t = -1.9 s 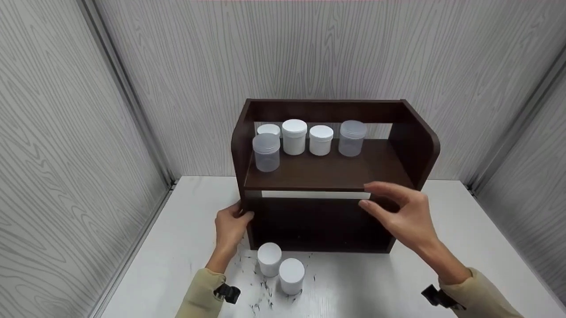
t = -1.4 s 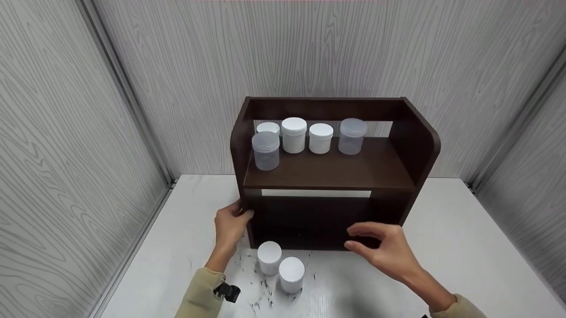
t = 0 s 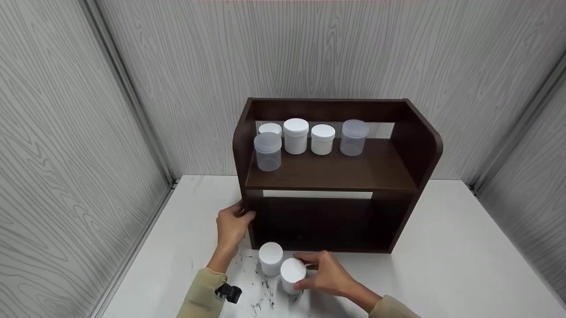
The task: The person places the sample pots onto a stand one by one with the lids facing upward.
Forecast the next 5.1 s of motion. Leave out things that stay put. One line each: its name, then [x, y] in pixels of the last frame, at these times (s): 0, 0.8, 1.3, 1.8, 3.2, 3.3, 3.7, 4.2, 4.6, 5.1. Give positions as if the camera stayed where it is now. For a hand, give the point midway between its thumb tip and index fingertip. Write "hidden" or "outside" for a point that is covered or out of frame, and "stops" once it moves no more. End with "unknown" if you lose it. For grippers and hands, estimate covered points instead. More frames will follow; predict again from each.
white lidded sample pot: [293, 276] [299, 277] [299, 277] [302, 279] [318, 238] [319, 233] [320, 211] [317, 179] [310, 164] [306, 157]
right hand: [290, 266] [296, 266] [296, 266] [299, 268] [315, 226] [316, 222] [318, 200] [314, 165] [308, 150] [304, 142]

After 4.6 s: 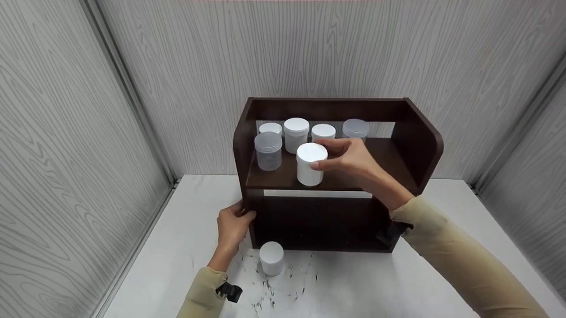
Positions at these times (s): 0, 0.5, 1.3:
white lidded sample pot: [310, 163] [306, 156] [305, 153]
right hand: [308, 150] [304, 141] [302, 138]

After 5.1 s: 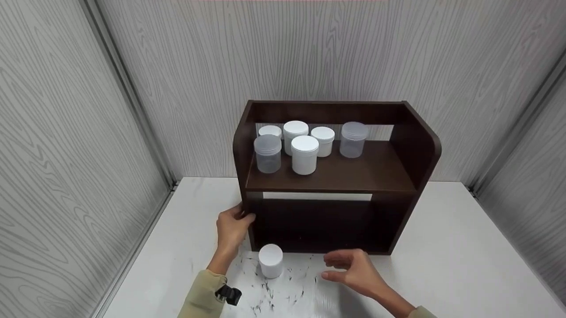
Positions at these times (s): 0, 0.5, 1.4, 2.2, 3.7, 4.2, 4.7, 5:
white lidded sample pot: [271, 261] [271, 261] [271, 260] [278, 263] [295, 266] [306, 265] [313, 262] [318, 260]
right hand: [319, 262] [293, 257] [269, 249] [275, 253] [293, 255] [303, 254] [309, 251] [314, 250]

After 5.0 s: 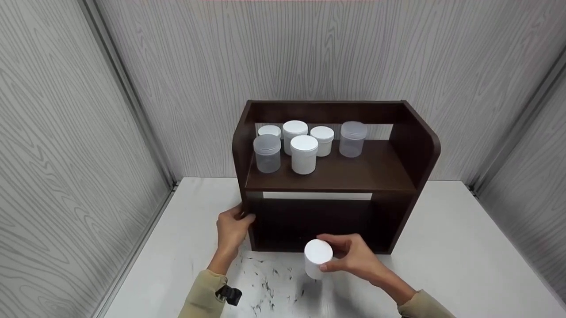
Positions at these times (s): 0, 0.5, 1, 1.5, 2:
white lidded sample pot: [317, 259] [326, 251] [332, 241] [341, 221] [346, 195]
right hand: [314, 249] [322, 240] [328, 230] [339, 209] [344, 182]

